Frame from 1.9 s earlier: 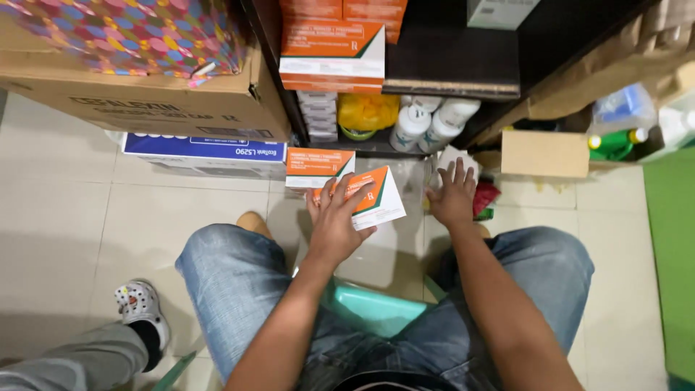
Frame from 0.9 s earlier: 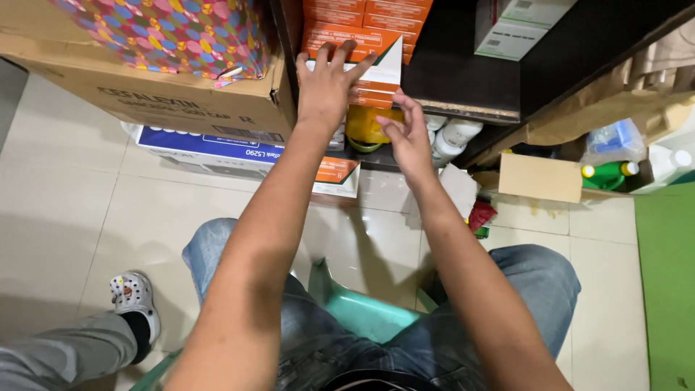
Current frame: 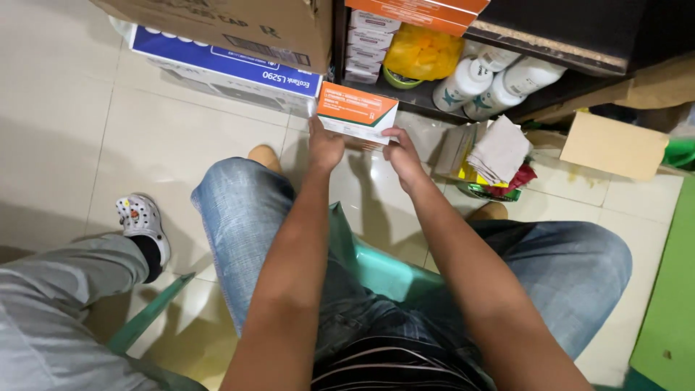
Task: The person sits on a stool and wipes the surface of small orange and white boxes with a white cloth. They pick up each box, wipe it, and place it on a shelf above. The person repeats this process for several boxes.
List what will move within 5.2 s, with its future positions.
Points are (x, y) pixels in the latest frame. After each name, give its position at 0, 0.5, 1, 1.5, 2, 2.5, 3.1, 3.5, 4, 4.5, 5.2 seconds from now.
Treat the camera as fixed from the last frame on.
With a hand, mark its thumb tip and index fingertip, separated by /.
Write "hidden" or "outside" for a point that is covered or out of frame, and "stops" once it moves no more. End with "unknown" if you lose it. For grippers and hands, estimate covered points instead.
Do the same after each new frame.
orange and white medicine box: (356, 113) (400, 126) (402, 142) (410, 147) (419, 168) (427, 183) (440, 151) (423, 163) (425, 183) (417, 171) (361, 141)
white cloth: (498, 150) (498, 150) (494, 138) (485, 136) (408, 160) (411, 172) (464, 167) (424, 170) (452, 129) (444, 131) (422, 163)
left hand: (339, 137)/(322, 115) (373, 127)/(364, 130) (384, 156)/(376, 147) (378, 131)/(385, 130) (359, 138)/(392, 140) (386, 154)/(402, 154) (417, 174)/(400, 138) (402, 150)/(400, 130) (399, 165)/(423, 168) (382, 149)/(409, 159) (325, 122)/(368, 125)
right hand: (387, 156)/(384, 131) (441, 149)/(453, 130) (468, 162)/(489, 146) (501, 128)/(500, 125) (394, 163)/(406, 151) (405, 173)/(413, 147) (488, 139)/(467, 131) (413, 178)/(437, 144) (432, 141)/(454, 103) (429, 141)/(445, 104) (416, 173)/(419, 146)

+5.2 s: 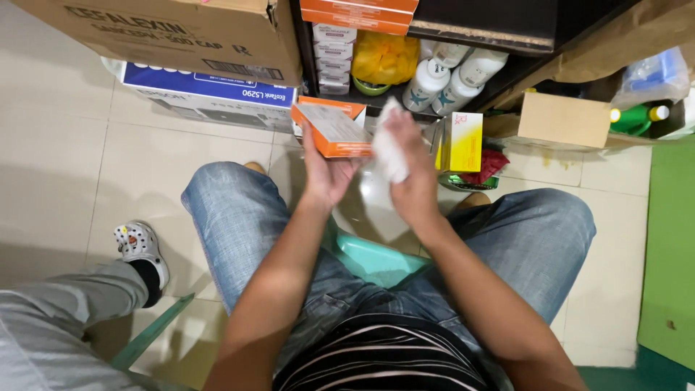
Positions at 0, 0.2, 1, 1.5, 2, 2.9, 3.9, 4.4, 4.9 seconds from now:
orange and white medicine box: (333, 129) (347, 135) (396, 170) (383, 181) (397, 84) outside outside outside outside
orange and white medicine box: (339, 108) (339, 108) (339, 108) (339, 108) (339, 108) (339, 108) (330, 110) (366, 103) (383, 125)
white cloth: (390, 143) (368, 163) (436, 129) (469, 130) (467, 143) (467, 143) (467, 143) (459, 133) (434, 129)
left hand: (302, 120)/(343, 122) (308, 126)/(355, 126) (389, 205)/(398, 154) (373, 215)/(387, 172) (380, 132)/(414, 71) outside (316, 133)/(298, 131) (340, 111)/(333, 120) (354, 134)/(358, 131)
right hand: (384, 150)/(381, 124) (363, 176)/(341, 158) (429, 132)/(445, 133) (454, 164)/(457, 134) (445, 126)/(447, 109) (419, 138)/(414, 129) (353, 138)/(347, 139) (427, 158)/(458, 136) (449, 116)/(455, 114)

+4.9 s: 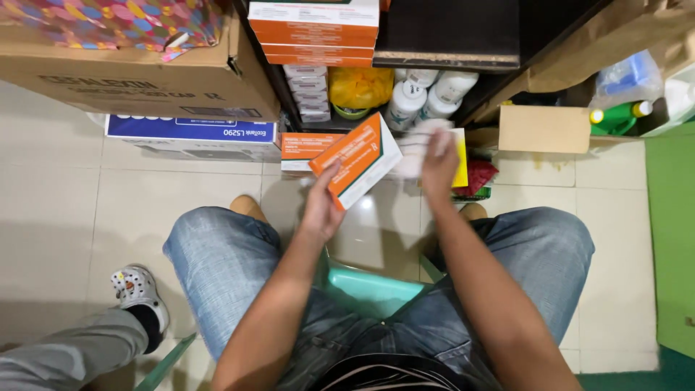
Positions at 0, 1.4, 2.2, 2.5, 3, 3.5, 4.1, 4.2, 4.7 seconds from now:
orange and white medicine box: (356, 161) (380, 167) (344, 207) (327, 179) (303, 186) (295, 185) (363, 202) (361, 205) (353, 198)
white cloth: (419, 148) (439, 147) (347, 155) (326, 202) (376, 185) (356, 185) (410, 158) (414, 161) (453, 147)
left hand: (334, 165)/(340, 159) (377, 187)/(349, 149) (335, 155)/(367, 162) (312, 152)/(354, 159) (278, 150)/(317, 141) (266, 161)/(316, 152) (386, 228)/(384, 171) (381, 234)/(384, 177) (370, 229)/(376, 177)
right hand: (430, 137)/(437, 133) (423, 142)/(435, 136) (336, 176)/(339, 139) (325, 225)/(315, 192) (361, 202)/(372, 183) (367, 204)/(352, 179) (414, 172)/(415, 155) (422, 169)/(424, 153) (432, 177)/(442, 155)

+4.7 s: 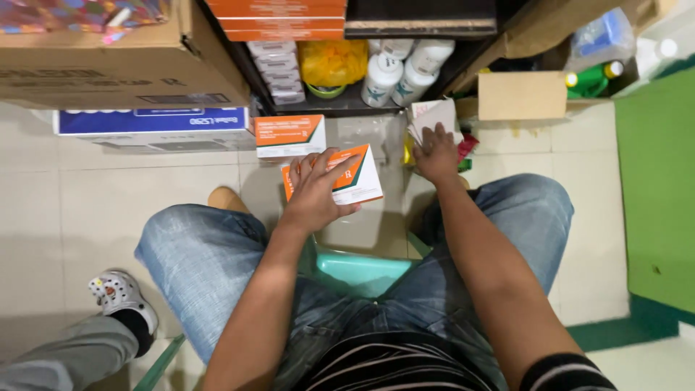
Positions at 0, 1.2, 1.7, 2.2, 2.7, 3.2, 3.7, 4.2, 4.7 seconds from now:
orange and white medicine box: (337, 179) outside hidden hidden hidden hidden hidden hidden hidden
orange and white medicine box: (290, 136) (290, 136) (290, 136) (290, 136) (296, 140) (313, 130) (344, 118) (345, 139) (315, 137)
white cloth: (434, 122) (437, 131) (437, 131) (437, 131) (437, 131) (437, 131) (432, 116) (414, 113) (422, 108)
left hand: (358, 212)/(359, 158) (288, 7)/outside unknown
right hand: (417, 154)/(424, 131) (418, 146)/(417, 137) (394, 151)/(389, 142) (372, 151)/(367, 143) (320, 158)/(334, 143) (364, 140)/(367, 128) (422, 138)/(429, 131) (438, 106)/(437, 110) (454, 113)/(437, 94)

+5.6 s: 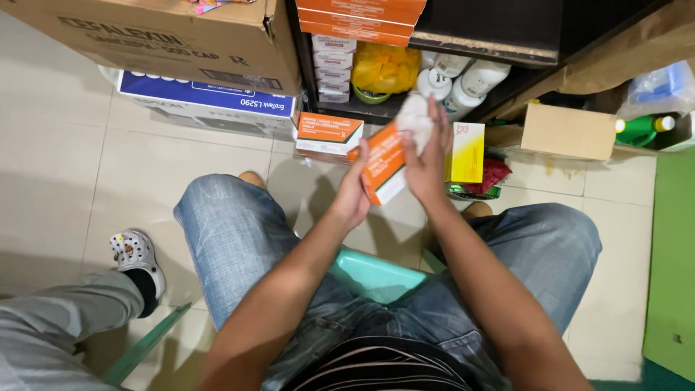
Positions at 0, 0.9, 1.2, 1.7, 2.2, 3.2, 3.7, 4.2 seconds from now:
orange and white medicine box: (388, 160) (412, 137) (388, 153) (385, 151) (377, 139) (338, 135) (380, 156) (382, 166)
white cloth: (415, 119) (462, 133) (417, 133) (407, 116) (389, 128) (396, 136) (428, 134) (501, 123)
left hand: (358, 142)/(383, 143) (385, 149)/(369, 115) (373, 136)/(367, 121) (367, 143)/(389, 149) (346, 127)/(373, 131) (293, 116)/(338, 122) (393, 189)/(393, 139) (385, 201)/(394, 157)
right hand: (401, 142)/(421, 114) (441, 131)/(445, 127) (398, 154)/(409, 138) (398, 145)/(403, 119) (382, 150)/(392, 108) (412, 154)/(404, 127) (430, 141)/(434, 131) (492, 141)/(496, 124)

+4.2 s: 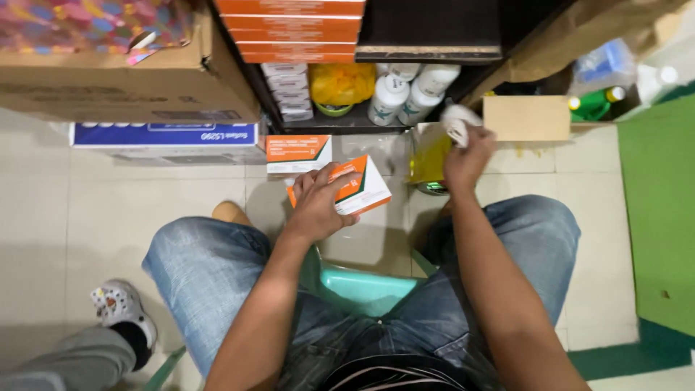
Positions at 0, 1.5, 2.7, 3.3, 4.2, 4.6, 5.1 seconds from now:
orange and white medicine box: (345, 189) outside hidden hidden hidden hidden hidden
orange and white medicine box: (299, 154) (299, 154) (299, 154) (300, 165) (338, 165) (356, 177) (344, 177)
white cloth: (459, 124) (433, 155) (433, 155) (433, 155) (429, 142) (336, 173) (350, 159)
left hand: (357, 222)/(359, 176) (285, 19)/(283, 6) (277, 181)/(257, 170) (290, 176)/(260, 171) (317, 161)/(317, 159) (298, 163)/(328, 164) (292, 160)/(322, 160)
right hand: (454, 142)/(456, 125) (336, 66)/(360, 12) (357, 87)/(373, 40) (322, 180)/(331, 162) (450, 131)/(441, 133) (329, 188)/(339, 172) (342, 170)/(356, 150)

